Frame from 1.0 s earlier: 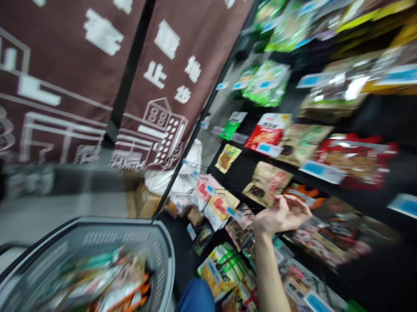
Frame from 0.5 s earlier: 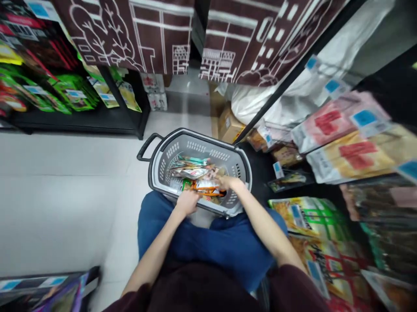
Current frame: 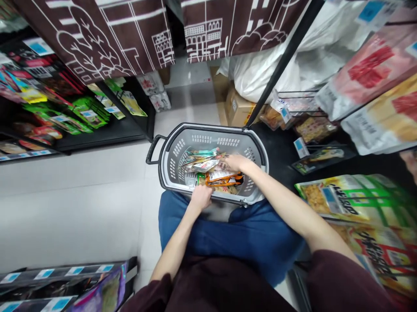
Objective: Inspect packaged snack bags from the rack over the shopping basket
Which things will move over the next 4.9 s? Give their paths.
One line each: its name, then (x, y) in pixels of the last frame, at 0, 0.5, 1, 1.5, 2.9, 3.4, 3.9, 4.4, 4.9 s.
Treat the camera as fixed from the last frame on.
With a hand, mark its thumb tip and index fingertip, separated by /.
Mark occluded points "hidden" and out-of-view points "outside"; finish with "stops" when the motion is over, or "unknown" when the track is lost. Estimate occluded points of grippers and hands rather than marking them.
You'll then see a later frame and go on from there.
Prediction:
clear dried fish snack bag with teal label: (203, 155) (203, 155) (203, 155) (208, 161) (182, 155) (188, 162) (214, 128) (223, 120) (225, 122)
left hand: (208, 199)/(211, 193) (218, 212)/(219, 205) (207, 156)/(209, 154) (202, 160)/(204, 160) (188, 182)/(195, 174) unknown
right hand: (224, 169)/(220, 163) (218, 171)/(214, 168) (221, 181)/(219, 178) (219, 186)/(215, 180) (208, 174)/(214, 170) (197, 169)/(194, 165) (211, 149)/(211, 151) (232, 132)/(232, 137) (233, 133)/(232, 133)

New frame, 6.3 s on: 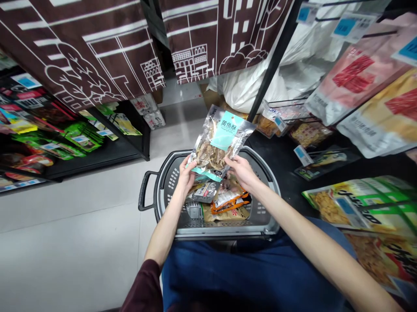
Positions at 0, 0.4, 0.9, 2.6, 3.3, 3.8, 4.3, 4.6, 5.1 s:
clear dried fish snack bag with teal label: (220, 144) (220, 143) (219, 144) (211, 145) (211, 145) (212, 146) (214, 142) stops

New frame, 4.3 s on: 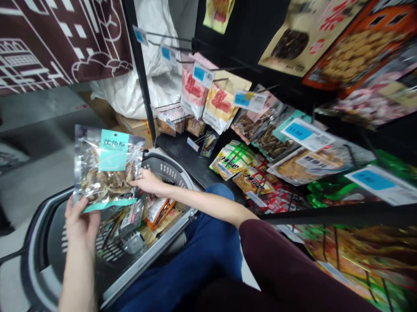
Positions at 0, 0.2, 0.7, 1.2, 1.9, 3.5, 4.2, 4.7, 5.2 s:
clear dried fish snack bag with teal label: (108, 169) (114, 164) (112, 167) (117, 167) (133, 171) stops
left hand: (93, 199)/(78, 192) (93, 199)/(80, 193) (92, 200)/(81, 195) (95, 200)/(86, 196) (130, 202)/(126, 196) (129, 199)/(116, 212) (129, 198)/(121, 210) stops

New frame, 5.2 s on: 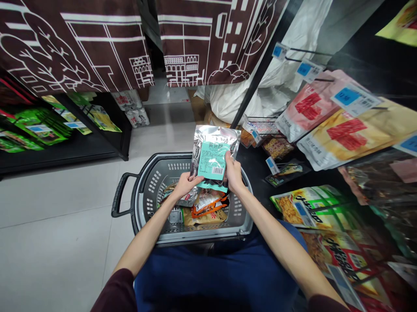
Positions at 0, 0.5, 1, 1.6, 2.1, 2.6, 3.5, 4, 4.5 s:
clear dried fish snack bag with teal label: (214, 158) (214, 158) (214, 158) (214, 158) (214, 158) (214, 158) (209, 161) (203, 164) (195, 160)
left hand: (203, 178)/(192, 183) (203, 178)/(190, 181) (203, 178)/(194, 183) (203, 178)/(190, 182) (204, 178)/(196, 184) (203, 178)/(199, 183) (198, 172)/(192, 161) (199, 174)/(200, 162) (180, 168)/(192, 168)
right hand: (227, 153)/(220, 163) (228, 154)/(221, 163) (228, 154)/(220, 163) (227, 154)/(220, 163) (227, 153)/(218, 159) (225, 153)/(217, 159) (213, 160)/(211, 167) (209, 163)/(203, 161) (203, 170)/(208, 164)

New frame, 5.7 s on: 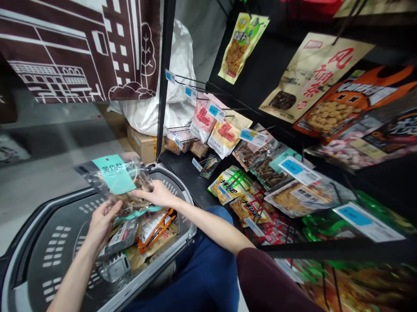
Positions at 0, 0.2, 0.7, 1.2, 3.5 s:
clear dried fish snack bag with teal label: (121, 185) (140, 170) (236, 172) (256, 186) (264, 181)
left hand: (125, 202)/(122, 198) (124, 201)/(126, 195) (127, 202)/(130, 197) (130, 203)/(132, 198) (134, 204)/(135, 200)
right hand: (132, 194)/(142, 197) (150, 181)/(157, 184) (235, 181)/(239, 178) (269, 187)/(268, 184) (304, 178)/(307, 198)

